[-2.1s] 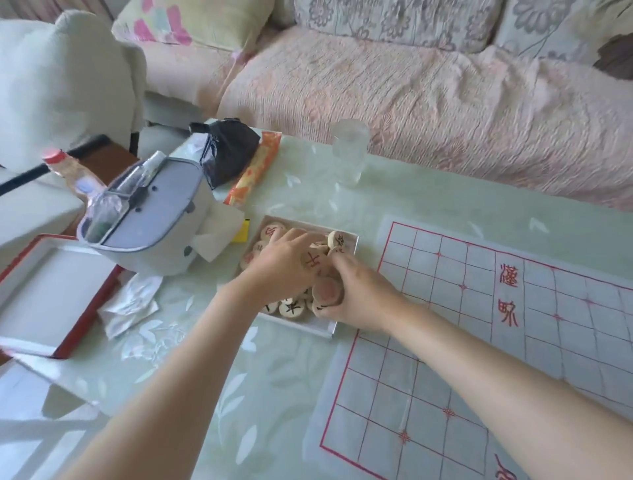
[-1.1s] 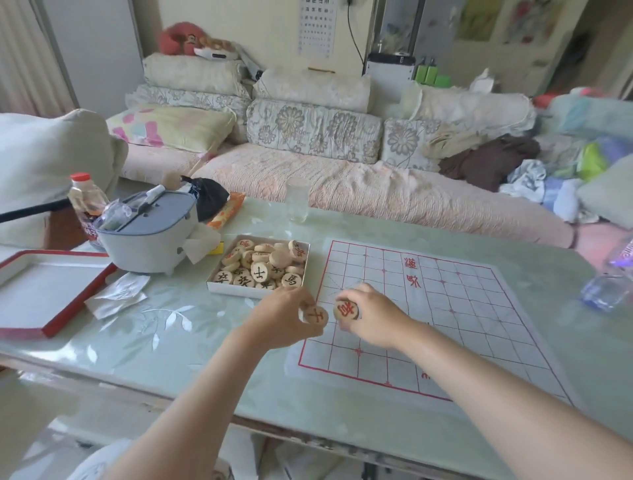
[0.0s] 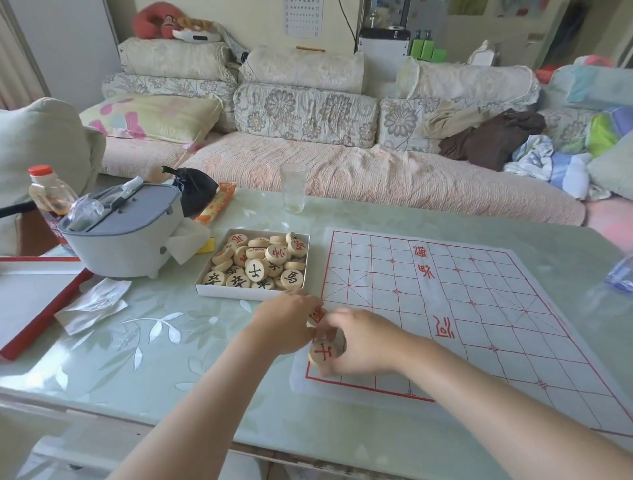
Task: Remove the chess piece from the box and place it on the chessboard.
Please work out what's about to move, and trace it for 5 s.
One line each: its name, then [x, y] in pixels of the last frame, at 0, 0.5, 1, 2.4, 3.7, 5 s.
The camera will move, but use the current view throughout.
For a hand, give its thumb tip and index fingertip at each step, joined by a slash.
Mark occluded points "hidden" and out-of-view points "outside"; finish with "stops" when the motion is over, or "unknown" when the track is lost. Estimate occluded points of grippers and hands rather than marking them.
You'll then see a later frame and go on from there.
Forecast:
round wooden chess piece, red advisor (仕): [322, 352] [340, 284] [323, 296] stops
round wooden chess piece, red general (帅): [277, 253] [277, 253] [277, 253] [371, 262] hidden [326, 277]
round wooden chess piece, black advisor (士): [255, 269] [255, 269] [255, 270] [356, 302] [364, 321] [614, 333]
left hand: [327, 326]/[323, 302] [325, 324]/[322, 298] [246, 269]/[259, 256] [365, 310]/[369, 288] [360, 298]/[362, 284] [547, 332]/[541, 317]
right hand: [316, 363]/[316, 337] [335, 294]/[336, 274] [318, 285]/[311, 260] [365, 271]/[366, 252] [362, 313]/[360, 297] [582, 333]/[584, 330]

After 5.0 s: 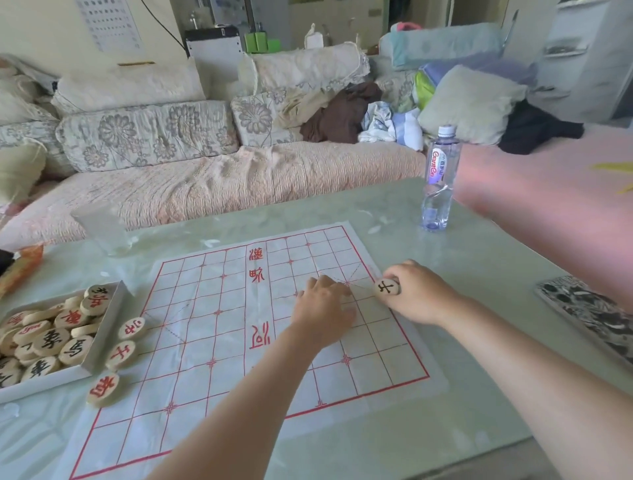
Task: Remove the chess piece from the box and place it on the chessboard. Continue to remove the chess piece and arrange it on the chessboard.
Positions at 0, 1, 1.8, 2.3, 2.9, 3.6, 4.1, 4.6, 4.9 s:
round wooden chess piece, red soldier (兵): [96, 295] [96, 295] [91, 301] [119, 302] [223, 338] [203, 426] stops
round wooden chess piece, black elephant (象): [49, 341] [49, 341] [46, 335] [44, 331] [167, 353] [167, 357] [169, 344] [228, 322] [319, 309]
left hand: [352, 302]/[351, 287] [114, 323]/[124, 313] [41, 351]/[48, 324] [59, 329]/[56, 309] [182, 350]/[185, 325] [182, 363]/[179, 322] [187, 353]/[182, 324] [236, 327]/[233, 309] [309, 302]/[301, 286]
right hand: [378, 292]/[384, 286] [149, 323]/[149, 310] [78, 318]/[79, 295] [99, 325]/[101, 299] [204, 357]/[204, 325] [190, 456]/[180, 412] [182, 355]/[169, 321] [237, 336]/[233, 317] [315, 324]/[316, 298]

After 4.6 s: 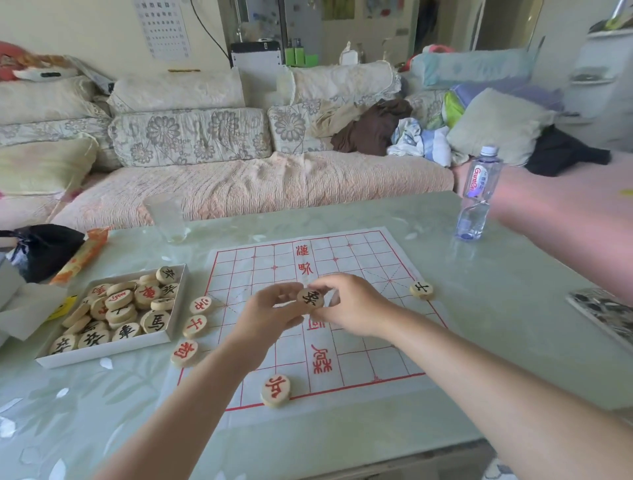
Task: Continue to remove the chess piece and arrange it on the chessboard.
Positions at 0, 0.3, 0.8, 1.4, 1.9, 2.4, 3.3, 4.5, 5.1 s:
round wooden chess piece, black elephant (象): [312, 298] [381, 294] [443, 306] stops
round wooden chess piece, black horse (馬): [156, 322] [156, 322] [156, 322] [156, 322] hidden hidden [130, 321] [287, 314] [318, 330]
round wooden chess piece, black character: hidden hidden hidden hidden hidden [133, 305] [126, 311] [319, 309] [350, 319]
left hand: [310, 305]/[306, 291] [371, 290]/[362, 277] [417, 319]/[407, 297] [342, 292]/[337, 274] [157, 295]/[165, 285] [148, 311]/[153, 311] [128, 315]/[134, 307] [294, 309]/[293, 297] [330, 336]/[330, 308]
right hand: [310, 313]/[305, 297] [375, 309]/[375, 288] [436, 320]/[439, 303] [361, 295]/[357, 287] [192, 303]/[187, 295] [158, 304]/[155, 296] [154, 319]/[147, 299] [333, 311]/[320, 301] [342, 329]/[339, 305]

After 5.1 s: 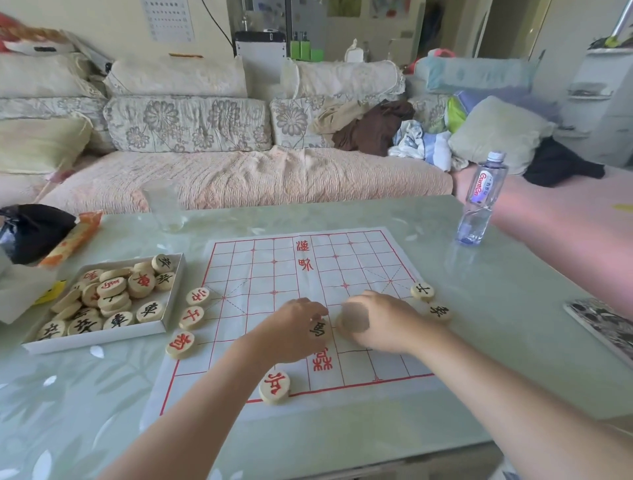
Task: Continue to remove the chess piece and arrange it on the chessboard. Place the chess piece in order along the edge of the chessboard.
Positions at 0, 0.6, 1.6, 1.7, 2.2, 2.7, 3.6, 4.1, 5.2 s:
round wooden chess piece, black horse (馬): [318, 328] [404, 333] [449, 335] stops
round wooden chess piece, black character: [353, 318] [449, 302] [442, 261] [430, 252] [401, 239] [398, 243] [394, 250] stops
round wooden chess piece, red horse (馬): [111, 286] [111, 286] hidden hidden hidden hidden hidden [117, 284] [156, 356]
round wooden chess piece, red chariot (車): [141, 283] [141, 283] [141, 283] [141, 283] [141, 283] [141, 283] [141, 283] [142, 278] [189, 332]
left hand: [330, 334]/[330, 305] [424, 337]/[417, 323] [434, 254]/[419, 249] [428, 245]/[414, 242] [385, 250]/[385, 239] [380, 250]/[375, 239] [120, 290]/[121, 274] [111, 280]/[98, 280] [157, 364]/[151, 347]
right hand: [342, 327]/[339, 303] [444, 315]/[441, 302] [430, 267]/[433, 253] [421, 260]/[420, 244] [395, 243]/[396, 243] [389, 243]/[385, 231] [151, 278]/[140, 267] [122, 283]/[129, 274] [167, 354]/[175, 320]

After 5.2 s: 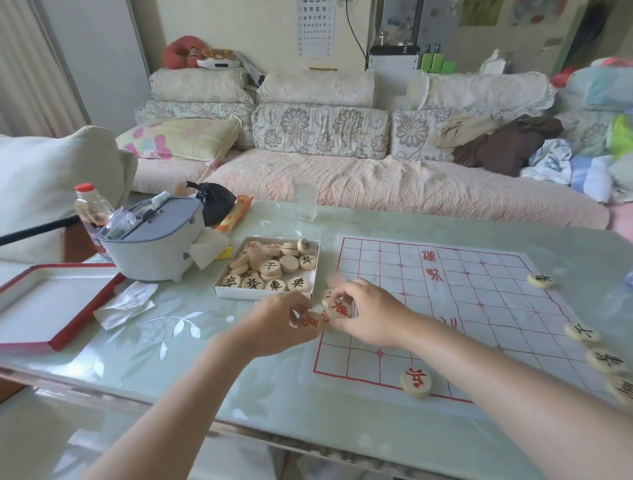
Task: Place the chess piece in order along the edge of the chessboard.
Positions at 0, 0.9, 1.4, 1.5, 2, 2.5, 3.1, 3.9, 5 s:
round wooden chess piece, red horse (馬): [311, 322] [319, 335] stops
round wooden chess piece, red chariot (車): [339, 309] [323, 363] [316, 367] stops
round wooden chess piece, red advisor (仕): hidden hidden hidden hidden hidden [263, 247] [268, 249] [327, 232] [337, 267]
round wooden chess piece, red chariot (車): hidden hidden hidden hidden hidden [238, 261] [240, 263] [282, 251] [325, 244]
left hand: [319, 328]/[312, 313] [300, 351]/[313, 344] [313, 380]/[311, 349] [308, 379]/[307, 350] [248, 275]/[257, 270] [232, 267]/[232, 249] [243, 266]/[237, 254] [288, 255]/[285, 239] [335, 251]/[327, 230]
right hand: [328, 322]/[332, 296] [317, 384]/[331, 352] [315, 378]/[324, 357] [309, 378]/[321, 358] [301, 278]/[294, 273] [262, 274]/[264, 266] [268, 253]/[266, 238] [320, 241]/[323, 223] [330, 244]/[326, 238]

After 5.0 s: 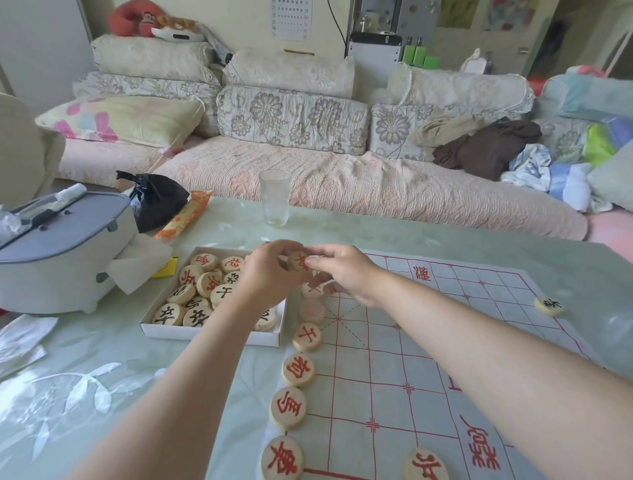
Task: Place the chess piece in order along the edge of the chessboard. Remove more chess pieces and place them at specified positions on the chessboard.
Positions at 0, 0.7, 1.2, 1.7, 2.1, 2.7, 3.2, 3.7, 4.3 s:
round wooden chess piece, red chariot (車): [300, 261] [337, 246] [322, 247] [323, 247] [323, 247] [323, 247] [323, 247] [323, 247] hidden
round wooden chess piece, red cannon (炮): [233, 263] [233, 263] [233, 263] [233, 263] [231, 262] [231, 255] [334, 238] [370, 259] [384, 263]
round wooden chess piece, red soldier (兵): [210, 283] [210, 283] [210, 283] [210, 283] [210, 283] [209, 277] [267, 241] [314, 249] [337, 262]
left hand: [313, 273]/[303, 244] [304, 262]/[294, 237] [296, 261]/[287, 243] [210, 251]/[225, 234] [194, 268]/[206, 270] [206, 269]/[214, 268] [271, 248]/[278, 231] [318, 256]/[321, 234] [342, 277]/[341, 250]
right hand: [306, 263]/[301, 254] [331, 251]/[342, 253] [315, 247]/[323, 230] [273, 243]/[260, 238] [233, 258]/[219, 251] [230, 267]/[224, 250] [330, 253]/[329, 231] [362, 268]/[363, 258] [376, 269]/[378, 259]

